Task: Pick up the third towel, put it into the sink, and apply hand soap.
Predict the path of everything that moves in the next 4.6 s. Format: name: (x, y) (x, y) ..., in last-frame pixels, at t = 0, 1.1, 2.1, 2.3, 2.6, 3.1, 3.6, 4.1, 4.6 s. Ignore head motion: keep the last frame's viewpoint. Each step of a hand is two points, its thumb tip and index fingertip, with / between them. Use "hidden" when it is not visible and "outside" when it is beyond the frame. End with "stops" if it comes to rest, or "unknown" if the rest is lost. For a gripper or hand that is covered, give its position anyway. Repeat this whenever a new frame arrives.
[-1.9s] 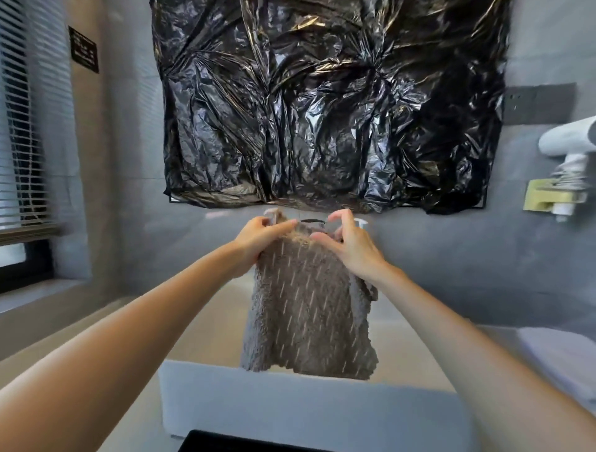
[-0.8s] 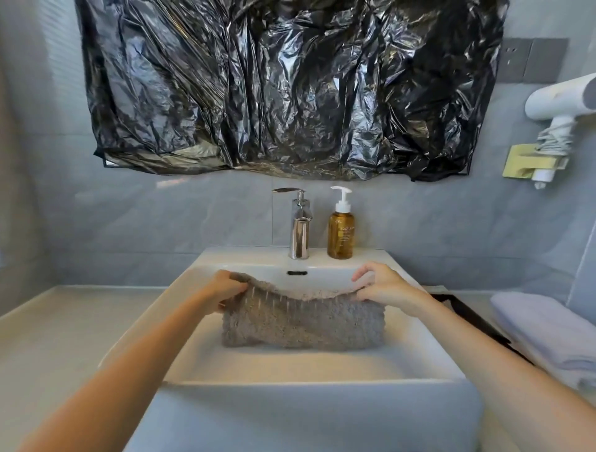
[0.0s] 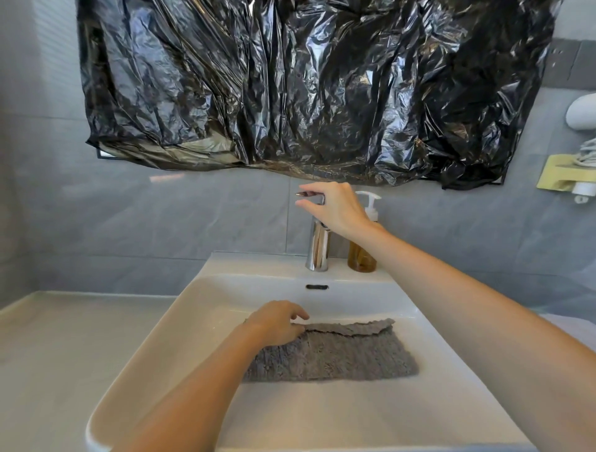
amber soap pump bottle: (363, 247) (363, 247) (381, 272) (380, 319) (380, 322) (377, 323) (378, 322) (379, 323) (381, 312)
left hand: (305, 322)/(309, 312) (307, 315)/(312, 305) (304, 310)/(310, 299) (303, 314)/(309, 304) (305, 314)/(310, 305) (308, 314)/(313, 306) (302, 318)/(307, 309) (305, 312)/(308, 304) (304, 312)/(309, 303)
right hand: (298, 199)/(301, 187) (345, 195)/(344, 181) (369, 261)/(392, 209) (367, 311)/(376, 247) (370, 247)/(369, 257) (363, 282)/(366, 290) (367, 265)/(364, 279) (358, 248)/(374, 276) (376, 226)/(387, 263)

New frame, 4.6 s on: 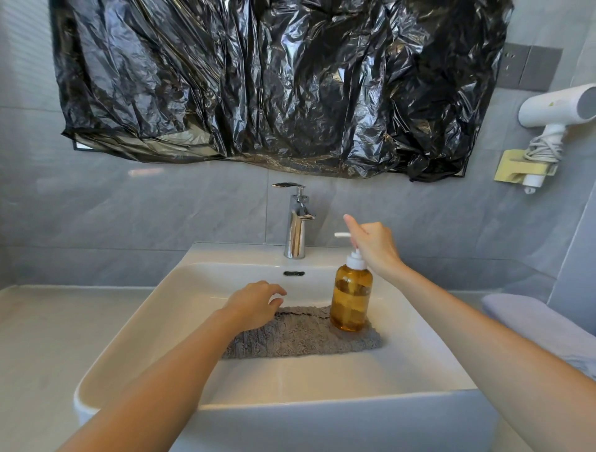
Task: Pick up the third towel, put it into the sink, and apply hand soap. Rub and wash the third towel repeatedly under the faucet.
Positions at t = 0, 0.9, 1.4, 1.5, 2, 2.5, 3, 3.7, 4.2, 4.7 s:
gray fluffy towel: (300, 334) (300, 334) (300, 334) (300, 334) (298, 317) (329, 300) (329, 293) (315, 293) (317, 288) (320, 286)
amber soap pump bottle: (351, 294) (331, 230) stops
left hand: (281, 295)/(286, 288) (279, 284)/(286, 273) (286, 304)/(283, 294) (293, 314)/(279, 301) (289, 295)/(275, 302) (317, 248)/(328, 267) (318, 246)/(329, 262) (299, 239)/(310, 254) (305, 240)/(317, 255) (306, 235)/(320, 249)
right hand: (346, 215)/(355, 248) (338, 185)/(334, 186) (346, 217)/(342, 216) (337, 244)/(333, 246) (318, 291)/(326, 289) (331, 244)/(322, 251) (328, 243)/(317, 249) (312, 249)/(301, 255) (315, 245)/(306, 247) (317, 239)/(308, 243)

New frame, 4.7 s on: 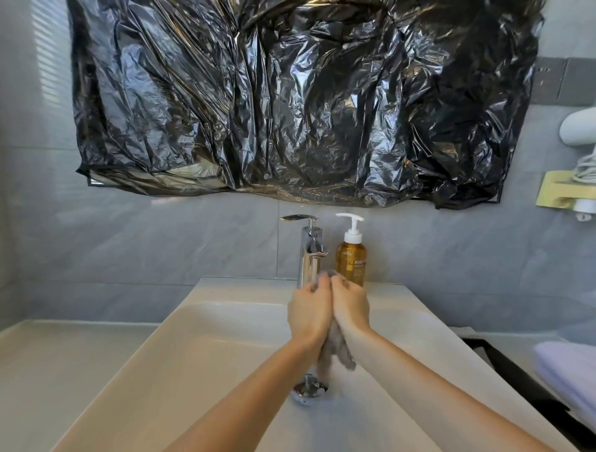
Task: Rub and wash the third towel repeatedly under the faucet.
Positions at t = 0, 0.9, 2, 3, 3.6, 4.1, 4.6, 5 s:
gray fluffy towel: (332, 337) (321, 341) (317, 346) (309, 333) (326, 312) (321, 306) (316, 325) (339, 323)
left hand: (318, 274)/(333, 292) (304, 282)/(319, 298) (304, 281)/(317, 298) (296, 272)/(316, 291) (315, 294)/(300, 305) (298, 269)/(291, 294) (294, 272)/(307, 288) (321, 271)/(338, 285)
right hand: (330, 278)/(319, 283) (317, 282)/(308, 296) (306, 285)/(302, 299) (303, 273)/(303, 291) (339, 288)/(338, 294) (343, 265)/(330, 282) (309, 278)/(312, 296) (326, 266)/(324, 289)

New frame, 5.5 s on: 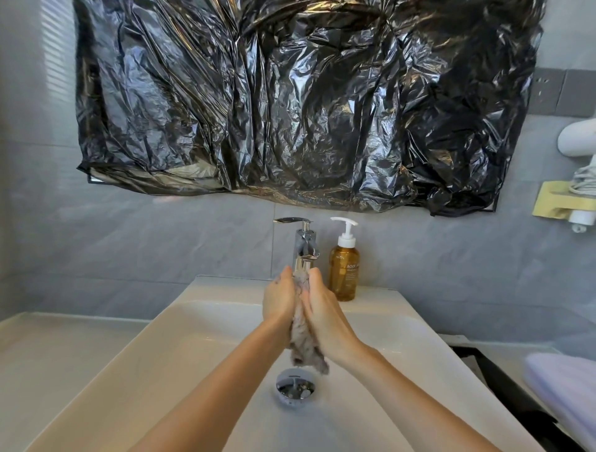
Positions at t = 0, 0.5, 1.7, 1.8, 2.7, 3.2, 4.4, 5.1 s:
gray fluffy towel: (302, 328) (306, 327) (319, 328) (307, 333) (312, 306) (317, 329) (324, 308) (293, 307)
left hand: (290, 268)/(307, 284) (294, 273)/(311, 290) (312, 270)/(330, 288) (298, 265)/(312, 286) (281, 264)/(276, 282) (309, 266)/(322, 283) (328, 275)/(320, 282) (262, 269)/(259, 284)
right hand: (312, 269)/(296, 300) (310, 273)/(294, 304) (326, 269)/(323, 280) (313, 273)/(311, 286) (348, 263)/(345, 281) (324, 266)/(314, 278) (348, 254)/(347, 275) (303, 282)/(306, 298)

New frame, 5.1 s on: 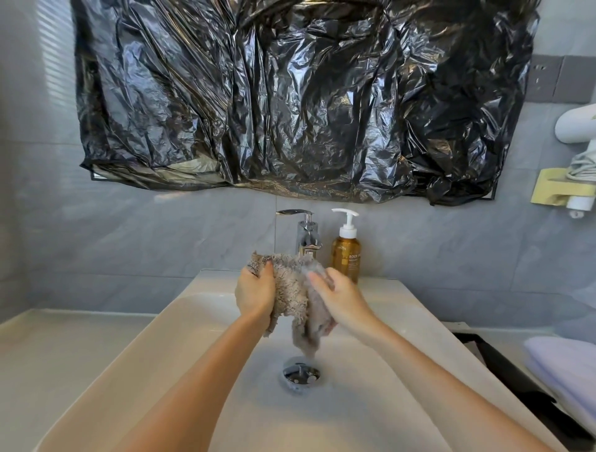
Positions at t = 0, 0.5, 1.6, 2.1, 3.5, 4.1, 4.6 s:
gray fluffy towel: (298, 296) (307, 313) (312, 321) (309, 326) (306, 346) (308, 320) (310, 317)
left hand: (266, 261)/(263, 275) (294, 267)/(294, 275) (299, 273)/(304, 285) (293, 267)/(297, 278) (296, 264)/(305, 279) (301, 259)/(313, 276) (319, 274)/(325, 286)
right hand: (308, 272)/(310, 287) (301, 268)/(304, 286) (312, 262)/(307, 282) (297, 270)/(291, 283) (309, 270)/(306, 292) (308, 261)/(302, 276) (365, 250)/(364, 274)

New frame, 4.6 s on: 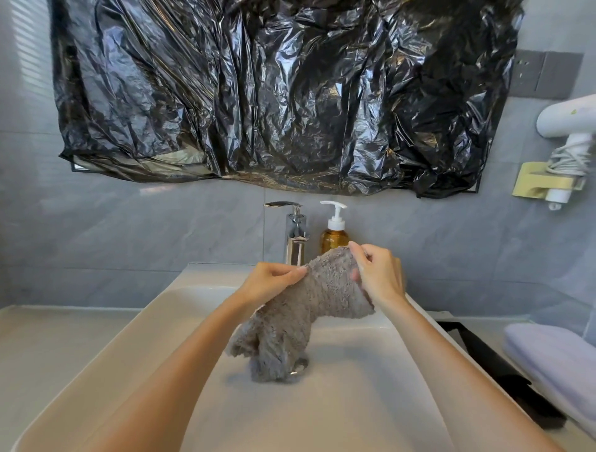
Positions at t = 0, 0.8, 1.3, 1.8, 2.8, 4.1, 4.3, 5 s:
gray fluffy towel: (298, 308) (327, 327) (309, 330) (310, 302) (316, 334) (321, 330) (310, 341) (309, 336)
left hand: (306, 265)/(312, 277) (299, 273)/(299, 277) (258, 257)/(253, 250) (284, 260)/(289, 273) (296, 273)/(308, 284) (309, 254)/(320, 275) (299, 263)/(310, 280) (296, 264)/(304, 274)
right hand: (352, 241)/(351, 264) (339, 259)/(340, 244) (324, 309)/(322, 287) (335, 251)/(333, 263) (307, 266)/(299, 286) (317, 245)/(315, 272) (306, 256)/(305, 283) (302, 269)/(290, 289)

